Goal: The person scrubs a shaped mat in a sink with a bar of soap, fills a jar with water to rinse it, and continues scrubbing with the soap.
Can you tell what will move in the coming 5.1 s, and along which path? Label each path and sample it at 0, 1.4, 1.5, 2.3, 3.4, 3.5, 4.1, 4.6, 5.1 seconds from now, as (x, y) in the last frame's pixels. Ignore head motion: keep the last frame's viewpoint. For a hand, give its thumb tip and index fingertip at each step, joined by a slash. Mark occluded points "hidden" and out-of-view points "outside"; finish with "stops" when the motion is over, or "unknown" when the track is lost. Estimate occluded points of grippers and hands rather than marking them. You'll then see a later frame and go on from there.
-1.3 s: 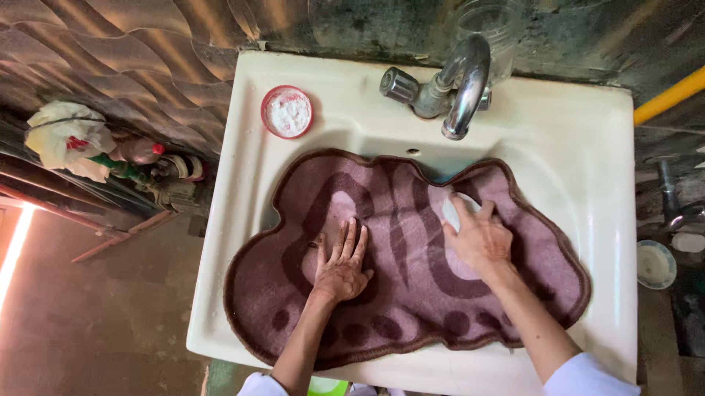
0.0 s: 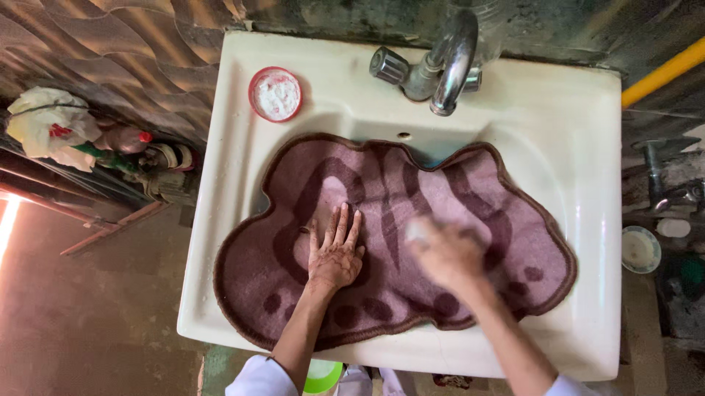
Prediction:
white oval soap bar: (427, 239) (438, 217) (454, 209) (405, 236) (436, 197) (418, 208) (401, 202) (412, 188) (426, 207)
right hand: (413, 242)/(415, 223) (419, 226)/(424, 202) (434, 211)/(445, 187) (396, 247)/(402, 220) (418, 196)/(433, 172) (405, 217)/(416, 191) (389, 208)/(402, 184) (395, 194)/(407, 168) (412, 215)/(425, 190)

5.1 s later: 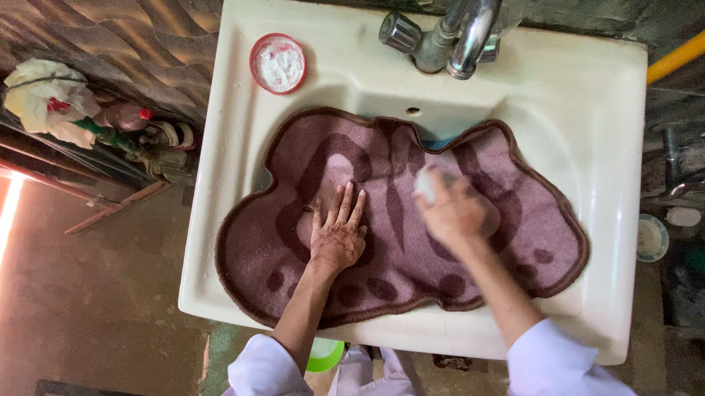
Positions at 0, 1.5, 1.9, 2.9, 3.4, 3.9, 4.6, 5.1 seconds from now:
purple mat with footprint pattern: (398, 218) (400, 221) (403, 226) (406, 238) stops
white oval soap bar: (434, 189) (481, 211) (481, 211) (478, 208) (476, 219) (406, 187) (452, 158) (432, 162)
left hand: (363, 229)/(362, 191) (382, 230)/(386, 198) (388, 237)/(391, 205) (415, 230)/(384, 168) (412, 251)/(389, 193) (398, 244)/(367, 167) (400, 249)/(364, 173) (401, 249)/(364, 173)
right hand: (418, 198)/(433, 173) (423, 229)/(426, 212) (433, 236)/(428, 219) (437, 223)/(452, 178) (450, 240)/(453, 193) (389, 208)/(388, 172) (427, 169)/(440, 134) (409, 170)/(422, 138)

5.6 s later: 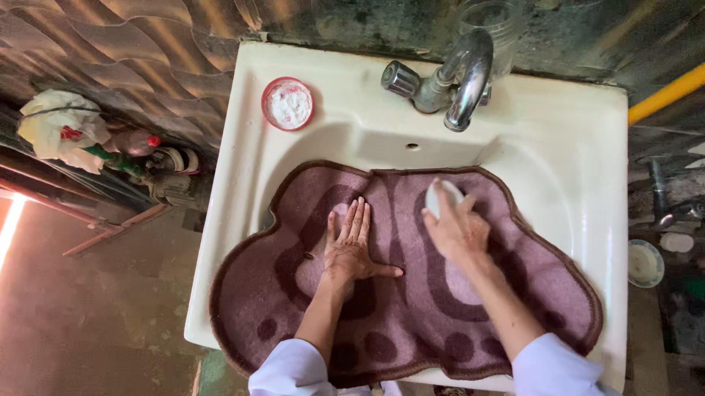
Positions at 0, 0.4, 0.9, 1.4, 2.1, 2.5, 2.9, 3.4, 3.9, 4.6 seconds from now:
white oval soap bar: (446, 206) (468, 211) (457, 208) (391, 196) (430, 194) (420, 218) (463, 227) (477, 238) (488, 258) (488, 258)
left hand: (402, 280)/(364, 204) (403, 282)/(366, 204) (404, 284)/(365, 206) (399, 261)/(369, 192) (403, 264)/(362, 188) (393, 246)/(366, 183) (404, 262)/(383, 202) (395, 267)/(391, 226) (398, 266)/(394, 226) (406, 241)/(408, 200)
right hand: (424, 213)/(434, 182) (445, 218)/(457, 187) (437, 216)/(449, 185) (376, 211)/(378, 176) (411, 202)/(422, 174) (401, 232)/(404, 201) (440, 235)/(452, 201) (459, 246)/(454, 221) (434, 252)/(426, 237) (428, 237)/(420, 201)

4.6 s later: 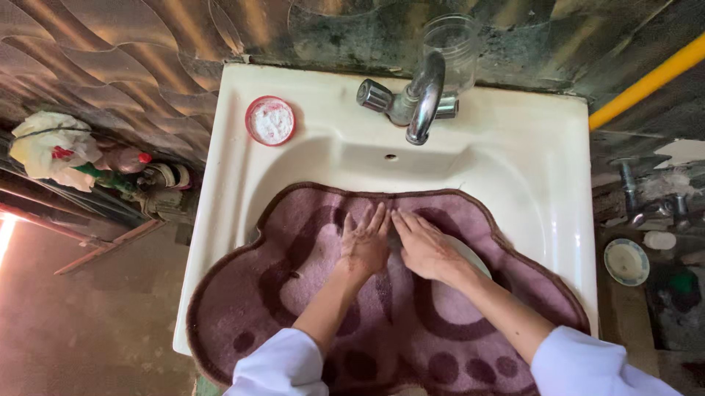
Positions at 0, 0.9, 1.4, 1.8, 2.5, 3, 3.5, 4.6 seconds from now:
left hand: (386, 252)/(386, 212) (368, 235)/(356, 203) (260, 154)/(253, 137) (245, 138)/(235, 122) (241, 134)/(238, 124) (353, 176)/(352, 176) (415, 177)/(413, 173) (437, 190)/(435, 185)
right hand: (406, 247)/(397, 213) (393, 227)/(397, 202) (278, 145)/(266, 127) (264, 123)/(245, 111) (256, 117)/(248, 115) (371, 175)/(366, 165) (435, 173)/(435, 167) (461, 195)/(453, 187)

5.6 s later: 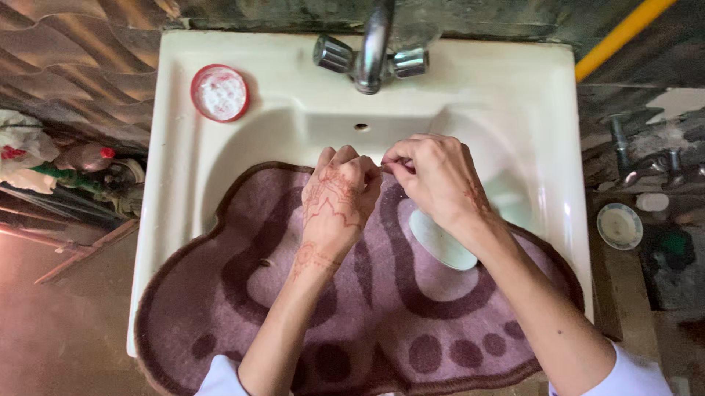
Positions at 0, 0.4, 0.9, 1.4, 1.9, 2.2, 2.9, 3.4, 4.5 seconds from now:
white oval soap bar: (443, 239) (443, 239) (422, 234) (403, 229) (384, 181) (344, 191) (388, 179) (377, 186) (361, 227)
left hand: (376, 183)/(371, 177) (380, 191)/(367, 186) (352, 220)/(358, 201) (347, 232)/(321, 182) (353, 241)/(316, 180) (343, 236)/(323, 182) (357, 243)/(317, 181) (356, 242)/(316, 181) (337, 223)/(321, 187)
right hand: (395, 163)/(388, 157) (415, 186)/(405, 185) (396, 238)/(400, 204) (384, 235)/(389, 193) (367, 193)/(371, 158) (334, 208)/(331, 179) (371, 186)/(384, 159) (360, 195)/(368, 166) (352, 247)/(348, 212)

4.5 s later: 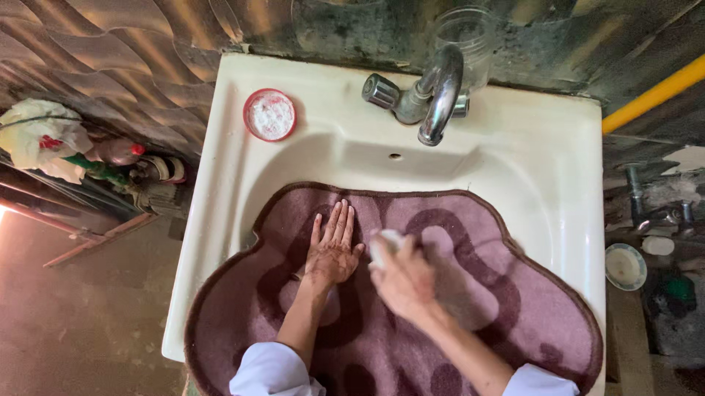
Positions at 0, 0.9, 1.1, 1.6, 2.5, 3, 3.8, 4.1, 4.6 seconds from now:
white oval soap bar: (389, 253) (444, 216) (380, 235) (370, 216) (370, 226) (381, 240) (394, 214) (370, 202) (394, 202)
right hand: (377, 271)/(375, 236) (422, 225)/(431, 200) (367, 252)/(362, 222) (355, 228)/(355, 194) (354, 239)/(352, 205) (370, 252)/(372, 220) (379, 223)/(384, 192) (357, 210)/(358, 178) (376, 213)/(380, 183)

